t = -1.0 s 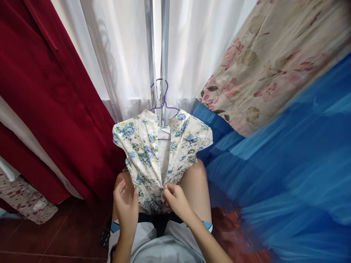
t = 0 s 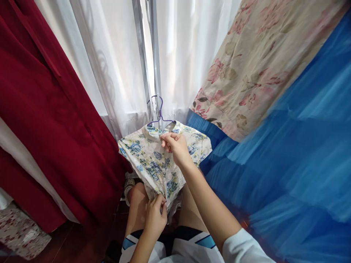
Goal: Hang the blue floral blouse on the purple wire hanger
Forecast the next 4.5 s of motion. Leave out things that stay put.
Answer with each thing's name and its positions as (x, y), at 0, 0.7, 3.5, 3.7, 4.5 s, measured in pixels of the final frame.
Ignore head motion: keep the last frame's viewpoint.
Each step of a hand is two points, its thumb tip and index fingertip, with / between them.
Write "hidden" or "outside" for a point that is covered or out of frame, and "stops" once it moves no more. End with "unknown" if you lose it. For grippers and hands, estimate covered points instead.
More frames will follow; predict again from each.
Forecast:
blue floral blouse: (162, 164) (164, 167) (170, 217) (184, 221) (152, 186)
left hand: (164, 206)/(167, 208) (165, 135)/(165, 136) (134, 217)/(135, 211) unknown
right hand: (163, 138)/(162, 141) (169, 141)/(171, 146) (193, 198)/(197, 211) (220, 206)/(212, 204) (180, 149)/(176, 144)

